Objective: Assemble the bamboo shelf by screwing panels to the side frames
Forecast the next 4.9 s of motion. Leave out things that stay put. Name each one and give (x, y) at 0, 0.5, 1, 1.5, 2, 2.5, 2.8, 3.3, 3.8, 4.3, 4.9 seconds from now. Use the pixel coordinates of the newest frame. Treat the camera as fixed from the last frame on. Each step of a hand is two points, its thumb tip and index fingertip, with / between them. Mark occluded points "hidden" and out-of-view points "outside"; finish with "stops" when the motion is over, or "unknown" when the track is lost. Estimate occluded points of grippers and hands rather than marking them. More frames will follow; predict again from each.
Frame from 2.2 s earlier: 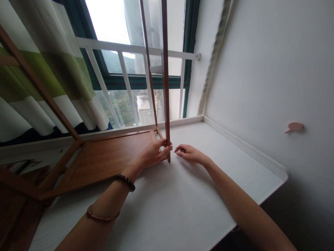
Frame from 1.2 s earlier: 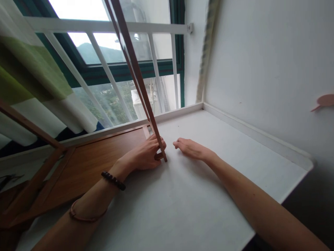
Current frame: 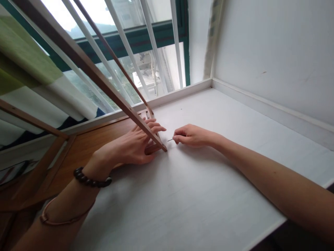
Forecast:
bamboo side frame: (99, 78) (87, 86) (83, 84) (66, 68) (84, 66) (85, 62) (100, 63) (147, 61) (88, 60) (114, 60) (114, 61)
small metal hex key: (171, 140) (167, 143) (167, 144) (166, 146) (166, 146) (166, 147) (165, 147) (165, 149) (162, 147) hidden hidden
left hand: (156, 152)/(166, 137) (158, 145)/(161, 143) (158, 147)/(160, 144) (155, 147)/(159, 144) (159, 146)/(160, 143) (163, 136)/(160, 136) (164, 133)/(156, 141) (167, 132)/(158, 141) (156, 127)/(155, 135) stops
right hand: (175, 139)/(178, 146) (172, 143)/(171, 146) (166, 150)/(168, 148) (164, 150)/(168, 150) (163, 151)/(167, 149) (160, 151)/(164, 149) (159, 151)/(165, 151) (159, 150)/(164, 151) (158, 150)/(166, 151) (156, 151)/(163, 152) (156, 152)/(161, 152)

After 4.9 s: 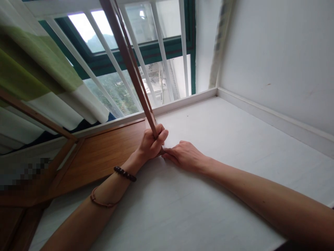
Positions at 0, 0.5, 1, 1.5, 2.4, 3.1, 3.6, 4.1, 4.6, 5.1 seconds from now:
bamboo side frame: (134, 75) (133, 76) (131, 76) (129, 78) (130, 79) (127, 79) stops
right hand: (163, 156)/(168, 157) (164, 156)/(169, 157) (165, 156)/(167, 156) (175, 146)/(175, 149) (174, 145)/(175, 149) (173, 147)/(173, 147) (171, 145)/(172, 148) (174, 151)/(170, 150) (178, 150)/(176, 151) (174, 148)/(172, 149)

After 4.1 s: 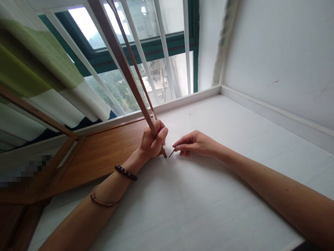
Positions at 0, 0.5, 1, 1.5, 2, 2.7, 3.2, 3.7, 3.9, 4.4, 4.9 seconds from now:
left hand: (166, 128)/(164, 136) (166, 128)/(164, 136) (166, 129)/(163, 136) (165, 129)/(162, 142) stops
right hand: (176, 149)/(172, 148) (180, 148)/(178, 150) (176, 147)/(175, 147) (175, 147)/(175, 149) (179, 151)/(174, 145) (181, 155)/(173, 148) (175, 145)/(176, 152) (177, 148)/(174, 142) (178, 148)/(172, 143) (176, 147)/(176, 149) (177, 152)/(174, 149)

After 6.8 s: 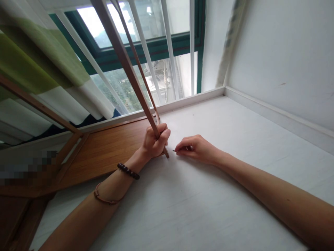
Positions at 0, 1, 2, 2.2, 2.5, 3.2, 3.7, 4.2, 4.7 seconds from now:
small metal hex key: (175, 151) (187, 136) (174, 146) (174, 146) (174, 146) (172, 148) stops
right hand: (178, 154)/(176, 153) (187, 137)/(184, 135) (179, 142)/(176, 144) (179, 142)/(177, 145) (179, 142)/(177, 145) (178, 147)/(179, 150) (176, 145)/(177, 149) (180, 145)/(177, 149) (177, 147)/(177, 151)

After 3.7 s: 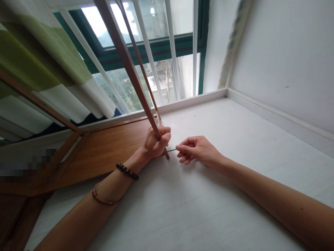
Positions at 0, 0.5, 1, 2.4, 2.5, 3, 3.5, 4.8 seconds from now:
right hand: (177, 146)/(178, 150) (181, 146)/(178, 151) (178, 148)/(178, 152) (177, 144)/(186, 154) (176, 146)/(183, 152) (185, 152)/(178, 148) (178, 141)/(180, 152) (179, 149)/(183, 158)

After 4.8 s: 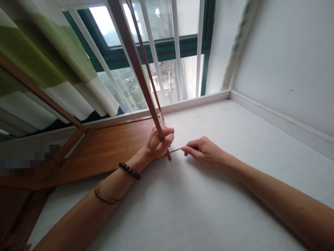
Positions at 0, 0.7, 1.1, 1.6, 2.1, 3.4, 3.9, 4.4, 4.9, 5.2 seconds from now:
right hand: (183, 149)/(186, 157) (187, 158)/(180, 153) (183, 151)/(183, 155) (180, 146)/(182, 147) (184, 150)/(181, 149) (179, 146)/(182, 157) (185, 153)/(179, 148) (180, 152)/(185, 162) (186, 157)/(180, 154) (186, 155)/(179, 151)

